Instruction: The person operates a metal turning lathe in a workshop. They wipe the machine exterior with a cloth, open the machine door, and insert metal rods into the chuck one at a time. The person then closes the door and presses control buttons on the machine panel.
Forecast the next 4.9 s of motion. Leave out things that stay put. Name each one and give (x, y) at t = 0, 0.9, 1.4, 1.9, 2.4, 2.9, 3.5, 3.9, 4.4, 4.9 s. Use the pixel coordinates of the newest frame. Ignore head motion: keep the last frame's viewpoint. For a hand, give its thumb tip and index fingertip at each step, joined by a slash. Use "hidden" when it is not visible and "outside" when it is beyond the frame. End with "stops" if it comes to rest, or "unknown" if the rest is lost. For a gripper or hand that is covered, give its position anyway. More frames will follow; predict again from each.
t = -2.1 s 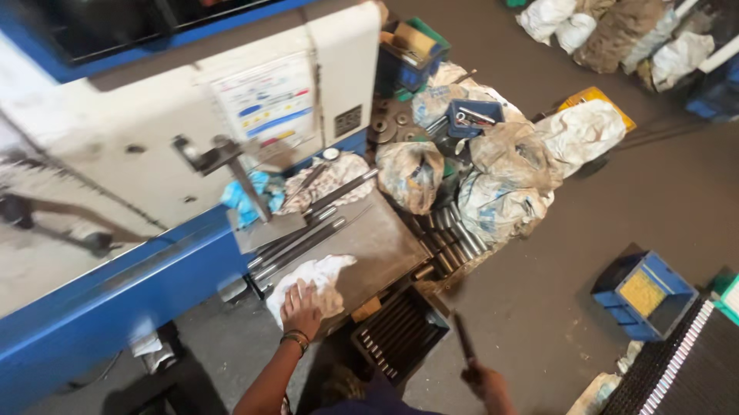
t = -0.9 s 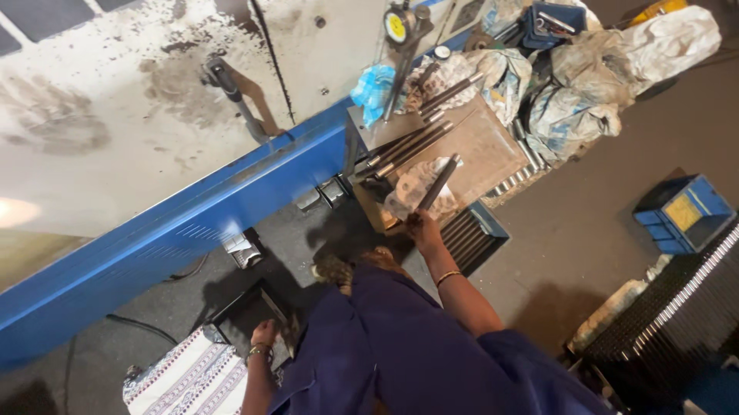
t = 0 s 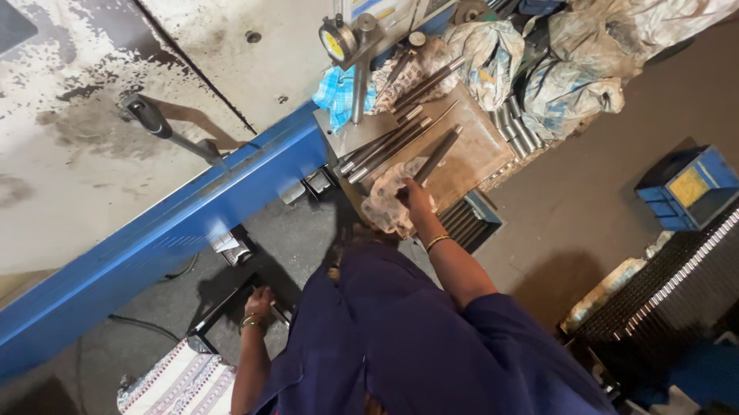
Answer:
dark steel rod: (432, 160) (408, 146) stops
stained white rag: (393, 201) (393, 201) (393, 201) (393, 201) (393, 201) (393, 201) (393, 201) (393, 201) (404, 188) (404, 189)
left hand: (274, 270)/(274, 269) (298, 284)/(296, 287) (173, 151)/(184, 158) (117, 65)/(176, 91) (115, 67)/(179, 98) (112, 66)/(179, 96) (116, 74)/(176, 101) (117, 81)/(172, 104) (121, 86)/(170, 107) (125, 90)/(174, 110)
right hand: (399, 164)/(397, 174) (394, 159)/(385, 145) (431, 124)/(431, 101) (504, 204)/(512, 201) (478, 200)/(481, 205) (475, 217)/(475, 227) (468, 211)/(476, 205) (485, 209)/(493, 202) (408, 193)/(412, 161) (409, 200)/(399, 177)

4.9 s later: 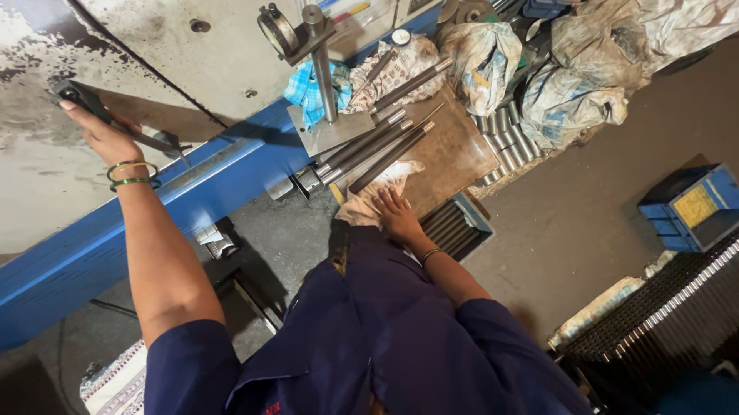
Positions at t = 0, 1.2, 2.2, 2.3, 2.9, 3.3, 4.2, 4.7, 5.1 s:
stained white rag: (375, 199) (366, 205) (353, 213) (352, 212) (342, 220) (343, 215) (342, 217) (345, 215) (351, 210)
left hand: (42, 87)/(109, 109) (39, 78)/(121, 111) (35, 70)/(118, 106) (37, 70)/(115, 106) (45, 77)/(121, 115) (51, 73)/(125, 115) (62, 77)/(131, 119) (57, 74)/(137, 104) (60, 75)/(140, 97)
right hand: (373, 213)/(363, 188) (371, 208)/(364, 190) (363, 218)/(359, 191) (355, 228)/(362, 194) (339, 250)/(357, 211) (348, 239)/(359, 211) (355, 235)/(359, 205) (354, 234)/(357, 204) (346, 236)/(359, 205)

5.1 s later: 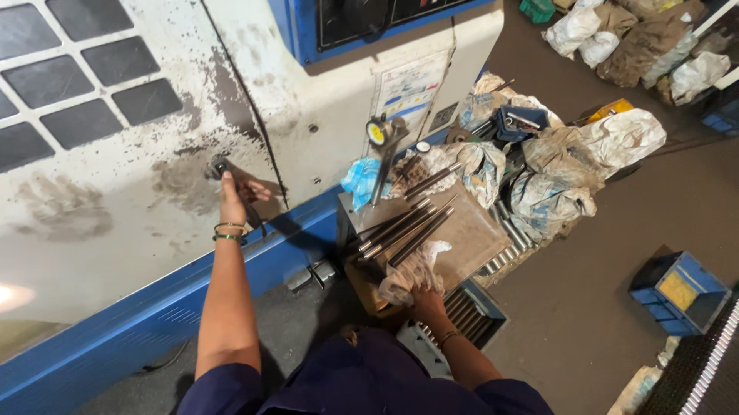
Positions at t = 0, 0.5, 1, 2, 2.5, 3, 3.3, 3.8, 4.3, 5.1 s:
left hand: (221, 158)/(264, 177) (215, 159)/(255, 178) (211, 162)/(241, 178) (210, 164)/(236, 174) (208, 166)/(233, 177) (209, 168)/(234, 179) (208, 169)/(231, 179) (208, 169)/(229, 174) (212, 164)/(236, 175) (210, 164)/(235, 174)
right hand: (400, 305)/(409, 275) (401, 303)/(413, 273) (402, 302)/(413, 274) (408, 306)/(411, 282) (540, 198)/(513, 165) (581, 215)/(548, 167) (598, 222)/(569, 171) (581, 218)/(552, 176) (450, 224)/(453, 215) (412, 284)/(413, 264)

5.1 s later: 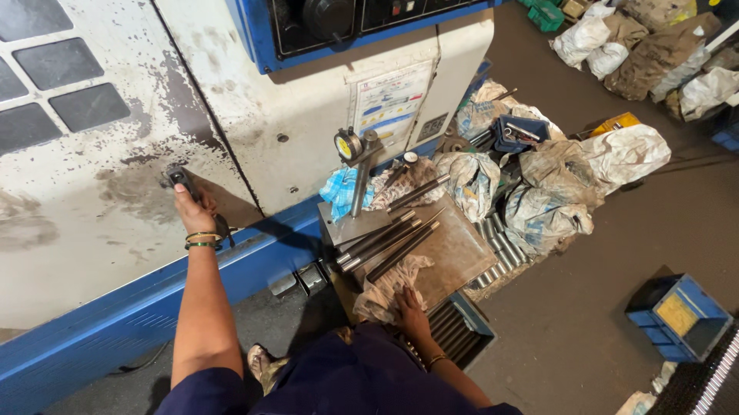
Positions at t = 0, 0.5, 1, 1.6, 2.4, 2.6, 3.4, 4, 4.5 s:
blue checked cloth: (345, 191) (345, 191) (345, 191) (345, 191) (345, 191) (343, 193) (349, 291) (303, 285) (276, 258)
left hand: (167, 173)/(198, 183) (165, 174)/(199, 189) (164, 174)/(199, 192) (166, 173)/(197, 185) (223, 244)/(210, 237) (273, 300)/(270, 291) (342, 273)/(349, 240) (266, 256)/(271, 243) (228, 260)/(216, 257)
right hand: (387, 303)/(390, 281) (389, 304)/(391, 281) (390, 304)/(393, 283) (388, 304)/(391, 283) (356, 182)/(357, 167) (353, 172)/(354, 167) (362, 244)/(355, 228) (285, 299)/(273, 274) (306, 255)/(302, 239)

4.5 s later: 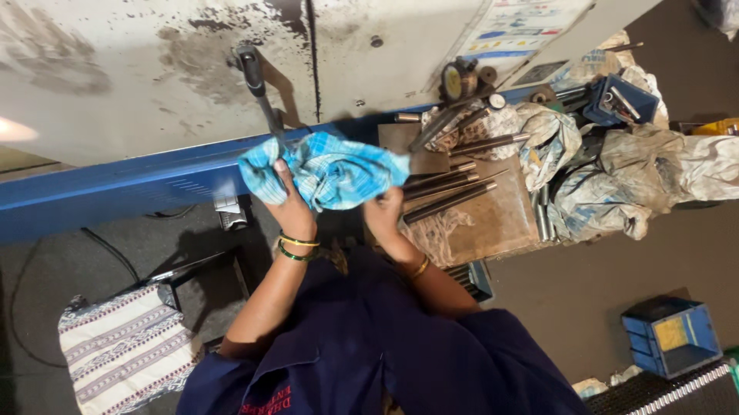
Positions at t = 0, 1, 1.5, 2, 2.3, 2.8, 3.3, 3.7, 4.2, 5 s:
blue checked cloth: (326, 172) (409, 181) (471, 82) (415, 118) stops
left hand: (281, 164)/(268, 155) (289, 210)/(295, 183) (241, 230)/(238, 220) (245, 140)/(246, 127) (236, 84)/(248, 89) (244, 45)/(269, 77) (237, 47)/(262, 75) (232, 55)/(258, 82) stops
right hand: (360, 181)/(359, 162) (435, 194)/(454, 177) (495, 83)/(489, 79) (418, 104)/(429, 104) (462, 115)/(480, 101) (434, 200)/(442, 191) (409, 204)/(414, 203) (417, 212)/(421, 209) (408, 212)/(415, 207) (407, 216)/(410, 209)

